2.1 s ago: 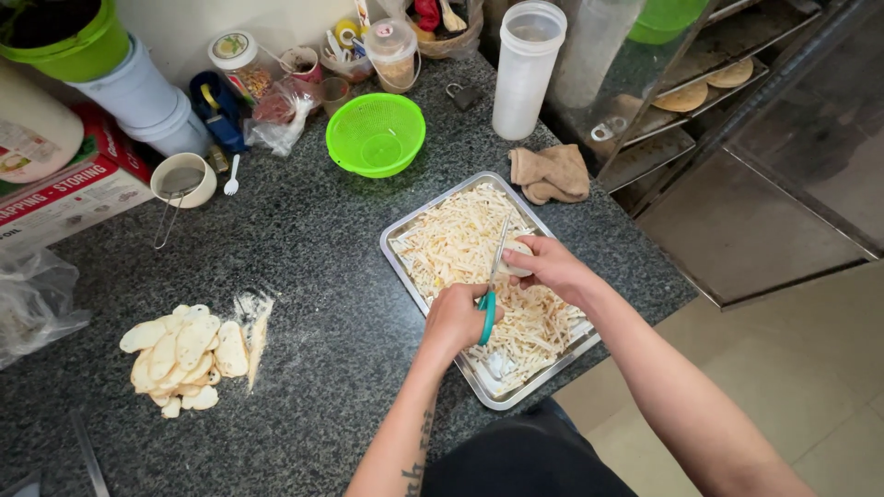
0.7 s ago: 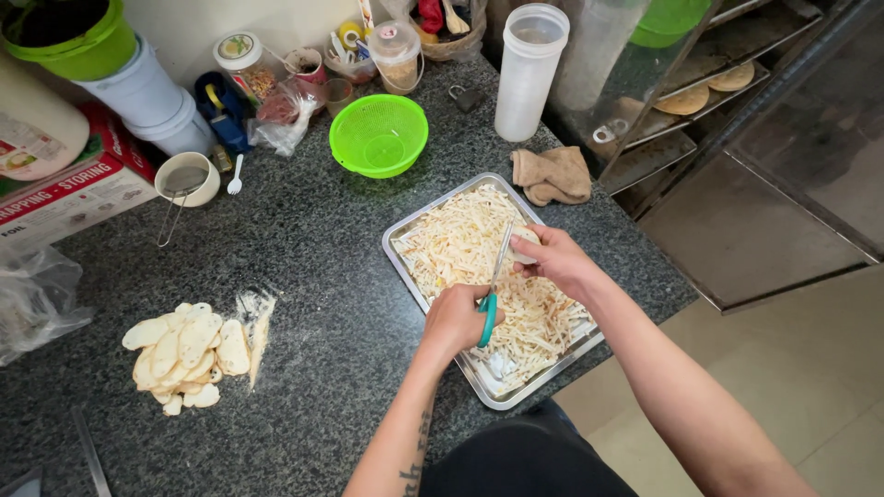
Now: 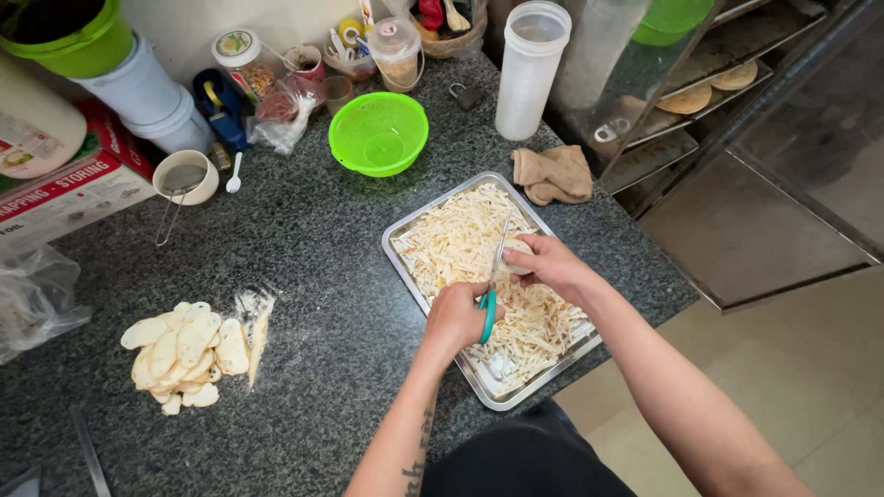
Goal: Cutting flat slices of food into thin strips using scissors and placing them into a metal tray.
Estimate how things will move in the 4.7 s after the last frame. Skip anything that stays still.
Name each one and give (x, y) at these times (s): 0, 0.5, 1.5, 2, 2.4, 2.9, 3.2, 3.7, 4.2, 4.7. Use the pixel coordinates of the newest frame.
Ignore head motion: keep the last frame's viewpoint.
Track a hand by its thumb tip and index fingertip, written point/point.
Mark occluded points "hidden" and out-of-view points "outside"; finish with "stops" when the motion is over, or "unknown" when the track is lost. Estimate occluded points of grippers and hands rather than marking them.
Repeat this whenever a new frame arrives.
flat pale food slice: (517, 255) (524, 236) (519, 245) (518, 252) (523, 237) (523, 242) (521, 247) (513, 252) (523, 237) (521, 239)
right hand: (502, 253)/(506, 254) (512, 234)/(514, 233) (507, 243)/(508, 244) (503, 250)/(506, 253) (512, 235)/(515, 236) (508, 236)/(511, 239) (508, 240)/(511, 244) (501, 248)/(504, 250) (513, 234)/(515, 237) (507, 235)/(509, 237)

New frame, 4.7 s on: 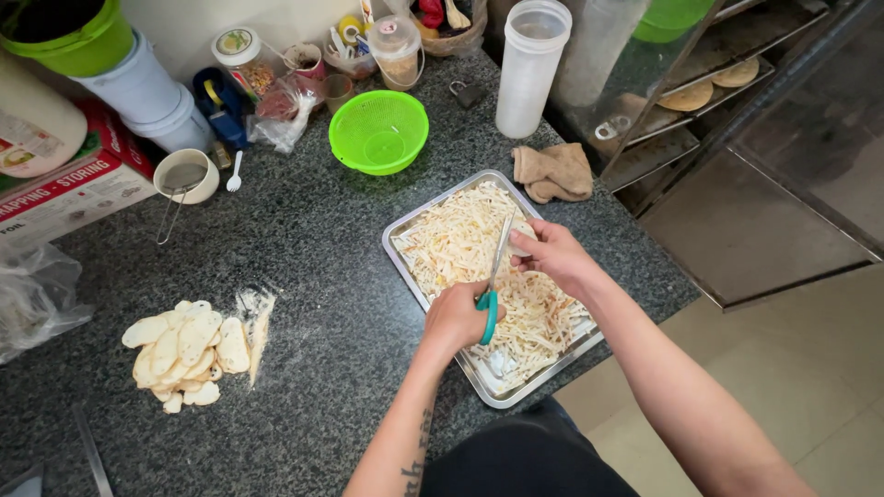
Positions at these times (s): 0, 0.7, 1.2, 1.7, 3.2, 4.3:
right hand: (508, 233)/(509, 235) (507, 244)/(509, 246) (503, 246)/(505, 249) (512, 230)/(513, 228) (496, 249)/(500, 251) (506, 233)/(507, 234)

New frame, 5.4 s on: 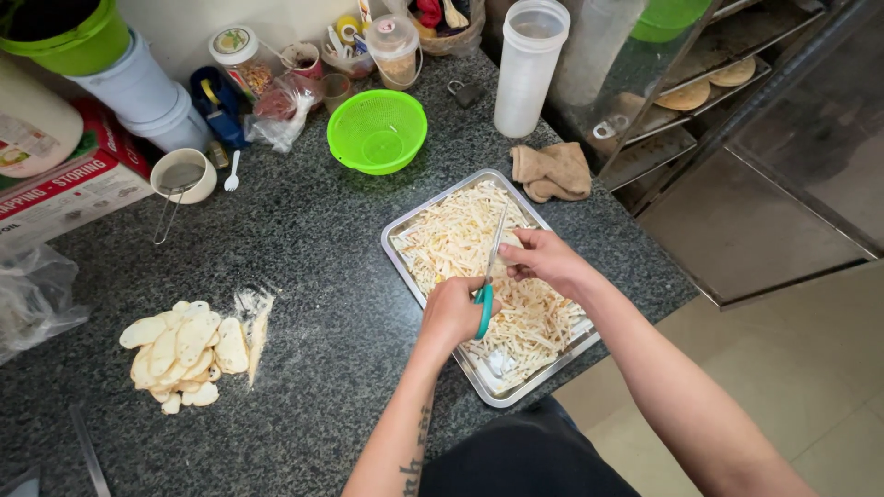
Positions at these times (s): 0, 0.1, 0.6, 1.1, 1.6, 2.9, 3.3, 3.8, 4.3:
flat pale food slice: (510, 247) (509, 246) (524, 228) (518, 230) (516, 234) (520, 232) (520, 233) (514, 240) (511, 244)
right hand: (499, 249)/(500, 248) (500, 247)/(501, 248) (513, 228)/(515, 227) (507, 230)/(509, 232) (507, 235)/(509, 237) (511, 233)/(512, 233) (510, 232)/(512, 236) (507, 239)/(508, 242) (504, 242)/(505, 246)

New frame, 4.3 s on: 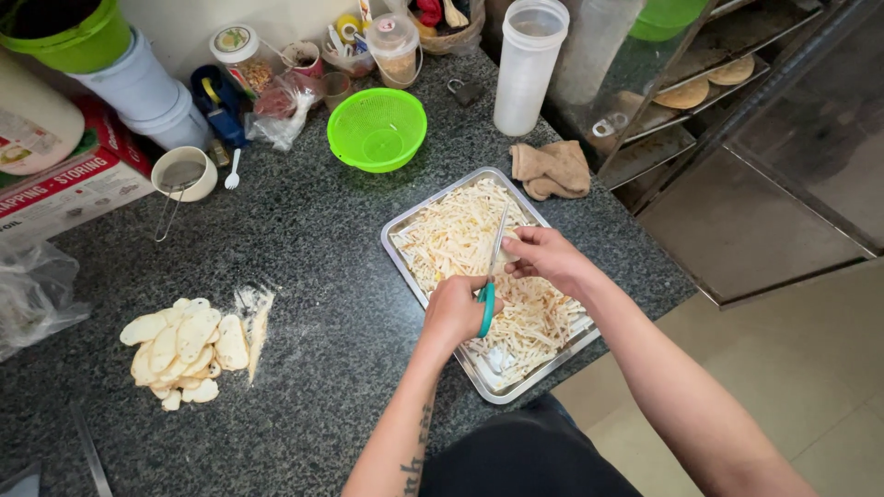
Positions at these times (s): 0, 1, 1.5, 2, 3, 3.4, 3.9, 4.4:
teal-handled scissors: (492, 275) (491, 276) (490, 273) (482, 273) (467, 265) (475, 274) (481, 274) (483, 277)
flat pale food slice: (510, 243) (515, 229) (508, 239) (508, 235) (510, 214) (509, 217) (508, 222) (509, 226)
left hand: (497, 306)/(492, 285) (497, 308)/(492, 292) (500, 303)/(492, 286) (489, 302)/(484, 289) (478, 296)/(467, 271) (489, 301)/(475, 275) (493, 301)/(481, 280) (489, 306)/(483, 306)
right hand: (503, 241)/(504, 245) (507, 229)/(510, 233) (501, 240)/(502, 242) (502, 234)/(505, 236) (504, 213)/(507, 211) (502, 218)/(502, 218) (501, 224)/(503, 225) (502, 228)/(503, 230)

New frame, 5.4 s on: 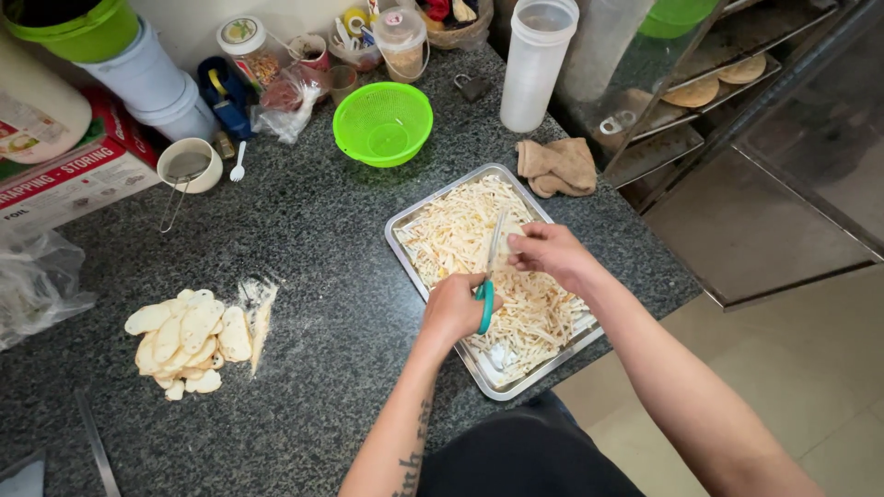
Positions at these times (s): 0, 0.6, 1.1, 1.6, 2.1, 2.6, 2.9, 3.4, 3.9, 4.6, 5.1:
right hand: (511, 239)/(512, 239) (508, 229)/(509, 230) (506, 235)/(507, 235) (503, 241)/(505, 241) (516, 224)/(518, 224) (510, 230)/(511, 230) (512, 232)/(513, 233) (504, 242)/(506, 243) (519, 221)/(522, 222) (515, 225)/(516, 225) (508, 240)/(510, 240)

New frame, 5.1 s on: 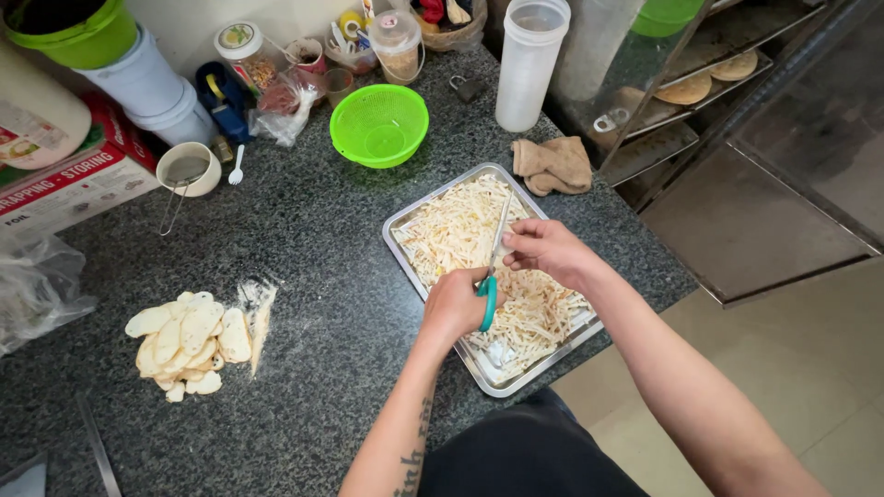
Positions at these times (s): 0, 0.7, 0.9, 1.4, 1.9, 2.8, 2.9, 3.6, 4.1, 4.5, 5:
teal-handled scissors: (492, 268) (488, 273) (490, 270) (515, 278) stops
left hand: (501, 295)/(493, 280) (501, 301)/(488, 279) (509, 296)/(486, 276) (535, 303)/(508, 284) (539, 301)/(515, 286) (536, 289)/(521, 292) (533, 291)/(519, 294) (546, 290)/(518, 280) (536, 295)/(520, 282) (533, 291)/(521, 283) (541, 296)/(518, 285)
right hand: (504, 237)/(506, 238) (517, 225)/(520, 220) (521, 221)/(522, 218) (524, 215)/(525, 216) (512, 228)/(513, 229) (504, 242)/(504, 243) (504, 241)/(503, 242) (508, 218)/(507, 219) (508, 220)/(509, 221) (508, 230)/(506, 231) (513, 215)/(511, 213)

